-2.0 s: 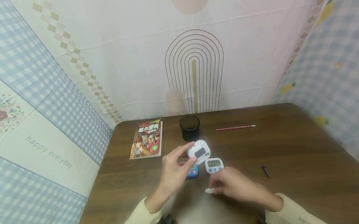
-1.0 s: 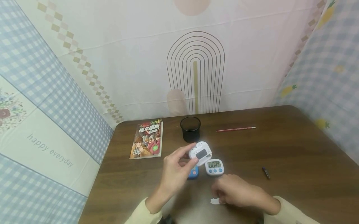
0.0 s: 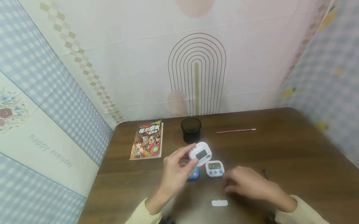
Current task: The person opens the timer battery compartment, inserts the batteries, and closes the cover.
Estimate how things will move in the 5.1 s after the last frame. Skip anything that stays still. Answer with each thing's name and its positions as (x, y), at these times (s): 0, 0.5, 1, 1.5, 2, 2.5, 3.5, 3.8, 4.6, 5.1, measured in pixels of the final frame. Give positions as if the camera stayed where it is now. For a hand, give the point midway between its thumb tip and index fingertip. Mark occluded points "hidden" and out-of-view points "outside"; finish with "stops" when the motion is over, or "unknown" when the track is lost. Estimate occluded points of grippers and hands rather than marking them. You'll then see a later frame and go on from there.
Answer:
small black battery: (266, 174) hidden hidden hidden hidden (265, 174) (256, 171) (253, 169) (247, 166) (245, 165)
right hand: (226, 189) (242, 177) (251, 173) (260, 175) (263, 176) (263, 177) (255, 174) (253, 172) (248, 168) (245, 167)

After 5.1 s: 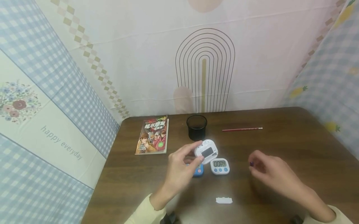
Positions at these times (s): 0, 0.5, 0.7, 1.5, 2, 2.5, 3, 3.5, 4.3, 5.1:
white digital timer: (206, 151) (207, 152) (207, 152) (207, 152) (208, 153) (208, 154) (210, 154) (210, 155) (212, 156) (213, 157)
small black battery: (251, 164) (248, 167) (247, 167) (237, 166) (231, 164) (225, 161) (222, 161) (221, 163) (217, 162) hidden
right hand: (251, 167) (248, 165) (247, 165) (240, 165) (235, 163) (231, 161) (227, 161) (223, 163) (219, 168) (214, 171)

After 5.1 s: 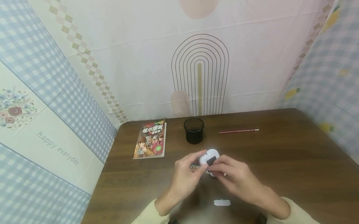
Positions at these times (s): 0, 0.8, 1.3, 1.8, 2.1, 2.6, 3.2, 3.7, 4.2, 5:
small black battery: hidden hidden (216, 166) (216, 165) (216, 166) (218, 168) (210, 162) stops
left hand: (209, 158) (209, 159) (210, 159) (209, 158) (210, 159) (212, 161) (204, 154) stops
right hand: (212, 172) (211, 174) (213, 165) (212, 160) (211, 161) (212, 162) (210, 167) (211, 189) (218, 205) (223, 203)

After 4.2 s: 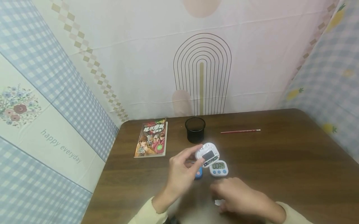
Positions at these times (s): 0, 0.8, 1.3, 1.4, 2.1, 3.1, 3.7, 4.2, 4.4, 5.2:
white battery cover: (220, 203) (219, 203) (219, 205) (219, 205) (221, 209) (209, 193) (210, 183) (211, 184) (212, 181) (211, 179)
right hand: (219, 205) (224, 203) (225, 203) (225, 203) (226, 208) (210, 195) (210, 186) (212, 187) (213, 184) (214, 181)

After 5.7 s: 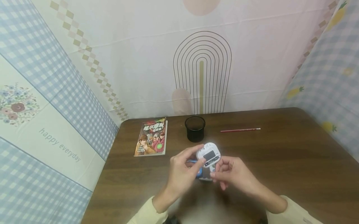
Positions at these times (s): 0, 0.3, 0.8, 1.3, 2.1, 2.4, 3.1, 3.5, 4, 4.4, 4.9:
white battery cover: (207, 179) (206, 174) (205, 182) (205, 182) (206, 183) (209, 189) (208, 185) (206, 183) (206, 180) (205, 172) (211, 168)
right hand: (214, 175) (213, 173) (212, 175) (209, 180) (210, 183) (214, 185) (214, 183) (210, 182) (207, 178) (207, 171) (211, 170)

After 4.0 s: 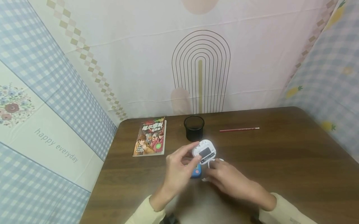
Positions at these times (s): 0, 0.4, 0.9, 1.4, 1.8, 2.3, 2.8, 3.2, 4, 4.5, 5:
white digital timer: (204, 152) (203, 151) (203, 151) (206, 153) (209, 156) (210, 156) (209, 155) (211, 157) (225, 154) (231, 157) (240, 161)
white battery cover: (205, 180) (204, 172) (210, 168) (210, 165) (212, 163) (213, 163) (212, 162) hidden hidden hidden hidden
left hand: (201, 150) (201, 149) (201, 149) (203, 151) (206, 154) (208, 154) (207, 153) (210, 156) (226, 155) (231, 158) (237, 164)
right hand: (206, 178) (206, 171) (210, 170) (214, 167) (214, 161) (211, 158) (211, 156) (208, 159) (226, 153) (236, 157) (243, 161)

